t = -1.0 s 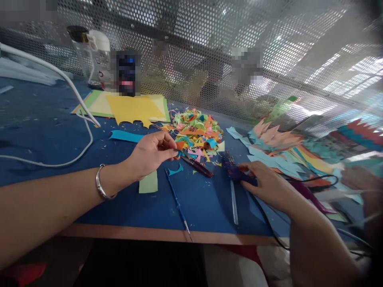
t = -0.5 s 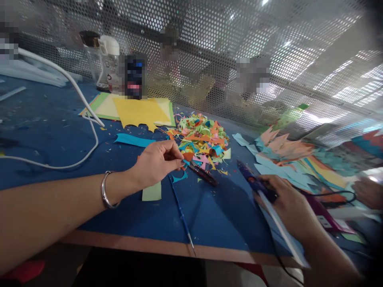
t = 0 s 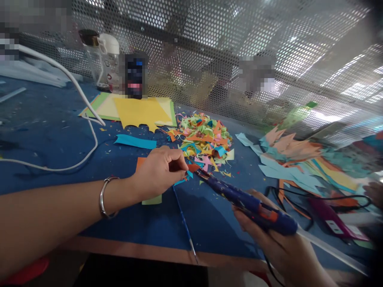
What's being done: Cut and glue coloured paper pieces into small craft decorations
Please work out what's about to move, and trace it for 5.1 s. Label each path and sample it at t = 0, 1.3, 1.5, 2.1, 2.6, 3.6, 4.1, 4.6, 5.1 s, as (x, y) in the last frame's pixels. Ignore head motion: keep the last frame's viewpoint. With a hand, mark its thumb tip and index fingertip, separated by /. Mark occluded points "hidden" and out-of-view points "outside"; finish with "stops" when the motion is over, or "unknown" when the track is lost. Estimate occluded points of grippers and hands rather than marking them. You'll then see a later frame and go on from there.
dark blue hot glue gun: hidden (243, 213) (244, 214) (246, 216) (253, 217) (250, 187) (255, 191) stops
orange and blue paper decoration: (191, 171) (195, 179) (195, 179) (195, 178) (197, 176) (189, 174) (190, 169) stops
left hand: (183, 172)/(184, 173) (186, 180)/(187, 183) (186, 180)/(187, 183) (187, 181)/(186, 183) (191, 180)/(188, 178) (191, 174)/(190, 170) (190, 176)/(188, 170) (193, 176)/(190, 169) (190, 173)/(190, 171)

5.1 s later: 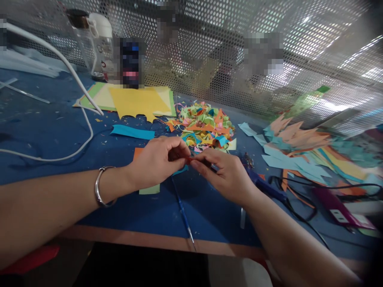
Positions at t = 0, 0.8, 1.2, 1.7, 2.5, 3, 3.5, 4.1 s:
dark blue hot glue gun: (256, 179) (256, 179) (256, 179) (256, 179) (256, 179) (256, 179) (256, 179) (245, 175)
left hand: (188, 162)/(188, 160) (189, 160)/(187, 143) (192, 161)/(187, 141) (190, 163)/(187, 141) (189, 169)/(191, 141) (190, 169)/(195, 144) (185, 161)/(191, 146) (184, 161)/(184, 148)
right hand: (193, 163)/(192, 168) (192, 164)/(190, 165) (192, 166)/(193, 166) (192, 165)/(192, 165) (197, 162)/(194, 163) (198, 162)/(195, 164) (198, 163)/(195, 166) (245, 172)/(243, 167)

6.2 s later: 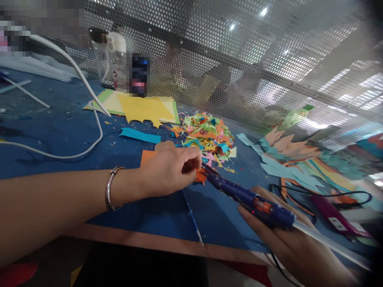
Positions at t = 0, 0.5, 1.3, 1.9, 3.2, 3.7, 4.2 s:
dark blue hot glue gun: (251, 199) (252, 200) (267, 194) (262, 180) (265, 171) stops
orange and blue paper decoration: (200, 175) (200, 176) (202, 176) (200, 164) (200, 154) (199, 158) (195, 164)
left hand: (193, 170)/(195, 173) (192, 171)/(196, 173) (194, 173)/(199, 168) (194, 164)/(193, 162) (203, 155)/(195, 160) (198, 160)/(194, 162) (196, 167)/(190, 165)
right hand: (258, 220)/(233, 217) (264, 220)/(234, 211) (266, 204)/(248, 205) (261, 185)/(263, 180) (208, 163)/(208, 167) (205, 165)/(205, 169) (202, 168)/(199, 171)

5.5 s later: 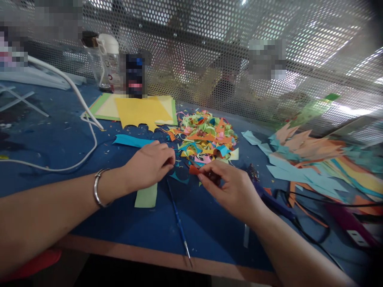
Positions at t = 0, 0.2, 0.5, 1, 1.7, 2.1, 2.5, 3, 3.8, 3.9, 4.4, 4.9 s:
orange and blue paper decoration: (194, 171) (183, 182) (181, 179) (183, 179) (182, 161) (180, 153) (178, 148) (179, 150) (179, 149) (179, 148) (184, 167) (183, 194)
dark red thread snips: (211, 177) (211, 177) (198, 171) (202, 173) (197, 174) (194, 170) (195, 165) (199, 156) (190, 161) (196, 154) (188, 141) (185, 144)
small curved blue paper offcut: (179, 178) (179, 178) (179, 178) (179, 178) (179, 178) (179, 178) (179, 178) (179, 178) (183, 163) (192, 155) stops
left hand: (172, 166)/(170, 169) (179, 168)/(181, 164) (181, 183)/(187, 178) (179, 178)/(182, 183) (175, 158)/(177, 159) (174, 152)/(175, 153) (172, 147)/(173, 148) (173, 151)/(174, 151) (173, 150)/(174, 150) (173, 148)/(174, 148) (177, 163)/(180, 165) (172, 150)/(175, 152)
right hand: (201, 177)/(199, 180) (194, 190)/(195, 193) (205, 179)/(205, 179) (214, 180)/(217, 184) (213, 175)/(216, 181) (210, 172)/(213, 178) (210, 164)/(213, 169) (218, 160)/(223, 164) (205, 162)/(209, 167) (208, 157)/(213, 160) (199, 142)/(202, 146) (198, 146)/(202, 150)

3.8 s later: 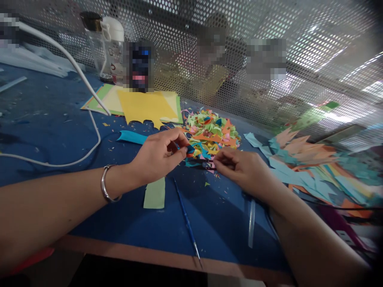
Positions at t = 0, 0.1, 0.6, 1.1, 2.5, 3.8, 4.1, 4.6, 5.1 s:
orange and blue paper decoration: (190, 150) (190, 148) (193, 168) (191, 195) stops
dark red thread snips: (203, 163) (209, 156) (200, 142) (198, 145) (211, 168) (203, 171) stops
small curved blue paper offcut: (191, 163) (200, 156) (204, 156) (204, 156) hidden hidden hidden hidden hidden
left hand: (185, 150)/(186, 151) (185, 149)/(186, 149) (188, 164)/(191, 166) (182, 150)/(185, 152) (175, 127)/(178, 130) (183, 138)/(183, 137) (184, 138)/(182, 138) (187, 130)/(186, 130) (185, 138)/(183, 138)
right hand: (215, 164)/(218, 168) (218, 158)/(222, 162) (208, 143)/(211, 147) (208, 147)/(211, 151) (217, 171)/(219, 175) (212, 174)/(214, 177) (210, 174)/(213, 177) stops

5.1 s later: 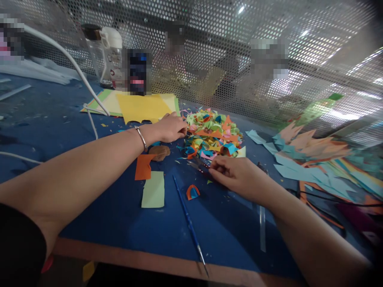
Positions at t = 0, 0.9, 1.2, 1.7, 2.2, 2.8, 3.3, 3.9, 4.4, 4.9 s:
dark red thread snips: (202, 167) (216, 182) stops
tiny orange paper strip: (187, 128) (207, 125) (220, 138) (221, 142) (221, 142) (219, 150) (214, 168) (209, 155) stops
left hand: (184, 136)/(182, 137) (208, 123)/(207, 121) (221, 131)/(219, 129) (225, 138)/(219, 136) (224, 132)/(220, 130) (217, 128)/(216, 129) (224, 152)/(224, 167) (209, 156)/(210, 163) (210, 168)/(208, 176) (209, 168)/(207, 177)
right hand: (210, 171)/(213, 176) (219, 159)/(219, 160) (222, 161)/(210, 154) (218, 157)/(211, 154) (224, 160)/(213, 154) (224, 162)/(217, 158) (224, 171)/(215, 168) (216, 160)/(212, 160) (211, 161)/(212, 160) (212, 160)/(215, 157)

